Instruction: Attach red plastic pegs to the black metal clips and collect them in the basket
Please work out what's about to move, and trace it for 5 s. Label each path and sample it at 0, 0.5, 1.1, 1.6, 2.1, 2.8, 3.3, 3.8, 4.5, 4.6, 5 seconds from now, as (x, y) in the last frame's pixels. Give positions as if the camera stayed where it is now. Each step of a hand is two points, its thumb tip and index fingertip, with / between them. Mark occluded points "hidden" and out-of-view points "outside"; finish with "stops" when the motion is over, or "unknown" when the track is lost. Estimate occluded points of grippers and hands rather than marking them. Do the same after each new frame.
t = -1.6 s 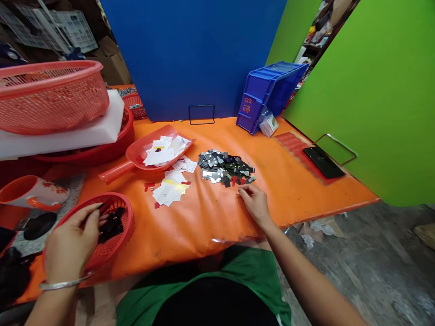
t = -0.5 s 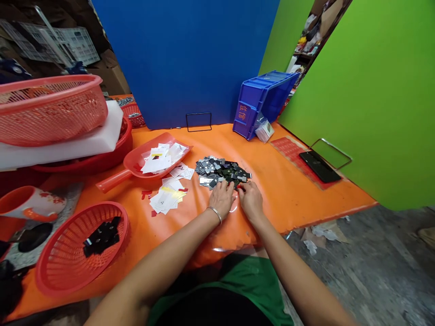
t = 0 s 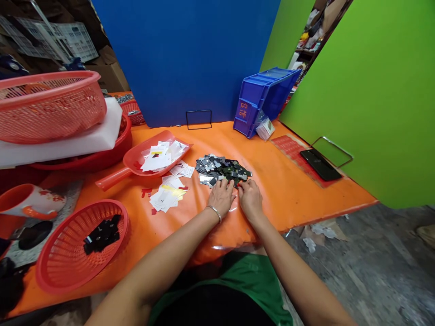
small red plastic peg: hidden hidden (241, 184) (240, 186) (248, 191) (243, 196) (221, 222) (218, 225) stops
black metal clip: hidden hidden hidden hidden hidden (214, 164) (218, 222) stops
left hand: (235, 195)/(234, 181) (235, 195)/(234, 181) (236, 195)/(235, 181) (235, 194)/(234, 180) (234, 185)/(232, 176) (213, 167)/(213, 165) (222, 232)/(221, 222) stops
right hand: (241, 187)/(238, 186) (241, 187)/(238, 186) (242, 186)/(241, 184) (242, 187)/(240, 185) (249, 189)/(251, 190) (242, 196)/(246, 196) (223, 219)/(228, 218) (220, 224)/(224, 223) stops

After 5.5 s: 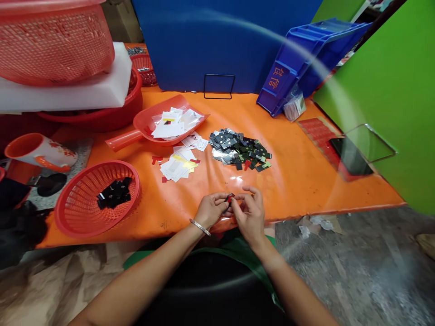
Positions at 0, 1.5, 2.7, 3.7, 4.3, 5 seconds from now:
left hand: (236, 201)/(234, 198) (225, 202)/(224, 197) (241, 159)/(243, 157) stops
right hand: (235, 199)/(235, 200) (237, 186)/(232, 198) (250, 163)/(250, 162) (249, 163)/(247, 160) (250, 163)/(247, 163) (251, 165)/(248, 164)

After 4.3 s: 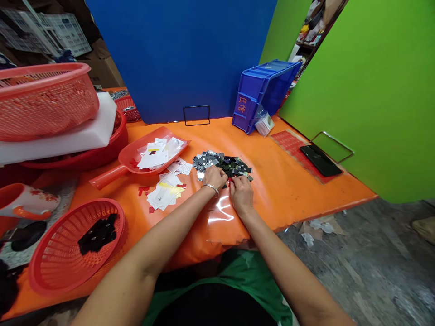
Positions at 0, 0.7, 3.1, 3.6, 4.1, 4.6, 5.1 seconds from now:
small red plastic peg: (230, 182) (230, 182) hidden (327, 221) (212, 209) (214, 215) (232, 208)
left hand: (223, 176)/(225, 178) (223, 176)/(225, 178) (182, 224)/(183, 222) (177, 222)/(181, 221) (176, 209)/(178, 209) (203, 178)/(200, 174) (191, 192)/(189, 193)

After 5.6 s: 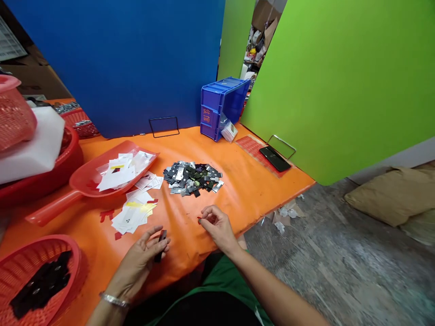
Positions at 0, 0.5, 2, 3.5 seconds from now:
small red plastic peg: (200, 219) (185, 230) (177, 239) (175, 238)
black metal clip: (161, 244) (177, 238) (174, 242) (175, 246)
left hand: (166, 240)/(162, 227) (181, 245)/(181, 231) (179, 250)/(182, 231) (180, 241)/(182, 236)
right hand: (200, 219)/(202, 220) (184, 231)/(189, 229) (176, 239)/(181, 236) (178, 232)/(181, 234)

